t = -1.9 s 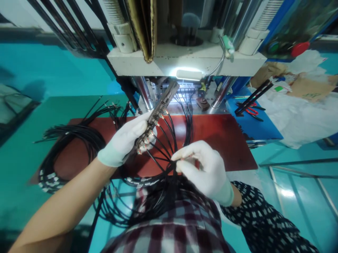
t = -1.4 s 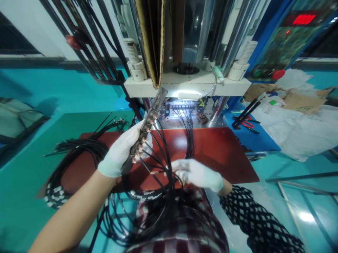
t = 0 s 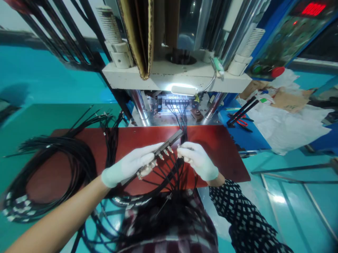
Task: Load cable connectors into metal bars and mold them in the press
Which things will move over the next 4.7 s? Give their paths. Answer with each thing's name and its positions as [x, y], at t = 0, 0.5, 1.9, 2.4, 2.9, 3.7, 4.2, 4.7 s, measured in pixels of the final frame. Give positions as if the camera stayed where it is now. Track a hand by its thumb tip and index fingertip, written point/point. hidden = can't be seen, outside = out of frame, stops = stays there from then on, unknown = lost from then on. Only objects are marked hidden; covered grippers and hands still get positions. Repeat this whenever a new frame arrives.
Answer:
black cable bundle with connectors: [175, 193] [172, 195] [153, 207] [153, 207] [150, 209] [152, 210] stops
left hand: [154, 155]/[164, 143] [154, 162]/[163, 145] [154, 152]/[165, 139] [157, 152]/[167, 141] [156, 150]/[164, 137] [156, 154]/[164, 140] [157, 155]/[165, 141] [158, 156]/[165, 142]
right hand: [177, 150]/[180, 156] [173, 150]/[177, 155] [155, 169]/[160, 175] [156, 170]/[161, 178] [157, 176]/[155, 168] [160, 171]/[160, 172] [162, 169]/[162, 168] [163, 168]/[163, 171]

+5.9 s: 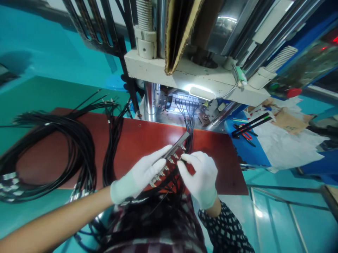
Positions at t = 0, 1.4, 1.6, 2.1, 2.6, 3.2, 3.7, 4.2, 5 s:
metal connector bar: [165, 159] [160, 154] [160, 158] [159, 160] [159, 161] [165, 160] [186, 160] [197, 161] [186, 150]
black cable bundle with connectors: [169, 202] [172, 204] [172, 205] [170, 207] [167, 205] [171, 205] [185, 201] [195, 195] [189, 170]
black cable bundle with connectors: [143, 195] [143, 195] [143, 195] [143, 195] [143, 195] [143, 195] [143, 195] [158, 177] [175, 161]
left hand: [164, 163]/[172, 147] [161, 158]/[168, 143] [162, 161]/[171, 145] [163, 160]/[170, 147] [162, 163]/[170, 148] [163, 167]/[172, 150] [192, 164]/[200, 156] [194, 114]/[196, 120] [191, 120]/[194, 124]
right hand: [181, 160]/[181, 158] [182, 173]/[184, 175] [187, 161]/[186, 162] [184, 156]/[186, 167] [180, 157]/[182, 166] [183, 159]/[183, 169] [207, 156]/[202, 153] [220, 164]/[217, 161] unknown

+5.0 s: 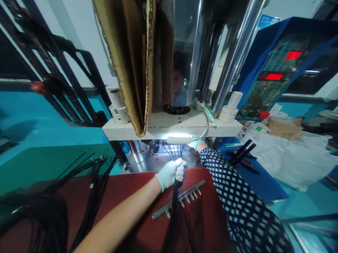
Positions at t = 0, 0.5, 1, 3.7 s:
metal connector bar: [180, 198] [180, 198] [180, 198] [181, 206]
metal connector bar: hidden hidden [165, 161] [176, 174]
black cable bundle with connectors: [193, 232] [193, 232] [193, 232] outside
black cable bundle with connectors: [173, 218] [174, 215] outside hidden
left hand: [181, 158]/[184, 163] [182, 160]/[182, 165] [120, 209]/[129, 222] [183, 212]/[180, 208]

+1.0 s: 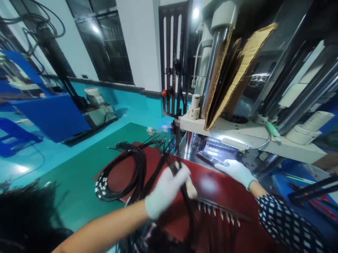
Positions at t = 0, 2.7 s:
metal connector bar: [210, 160] [219, 174]
black cable bundle with connectors: [217, 238] outside
left hand: [188, 170]/[189, 183] [221, 209]/[217, 206]
right hand: [217, 166]/[223, 169] outside

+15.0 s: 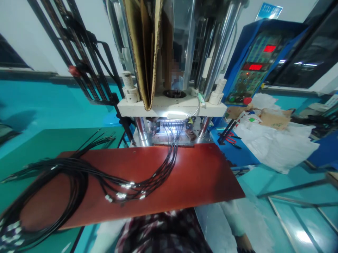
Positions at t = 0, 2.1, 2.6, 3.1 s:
black cable bundle with connectors: [140, 188] [146, 186] [133, 174] [115, 167]
right hand: [218, 196]/[220, 190] [141, 195]/[133, 183] [138, 186]/[130, 185] outside/[24, 152]

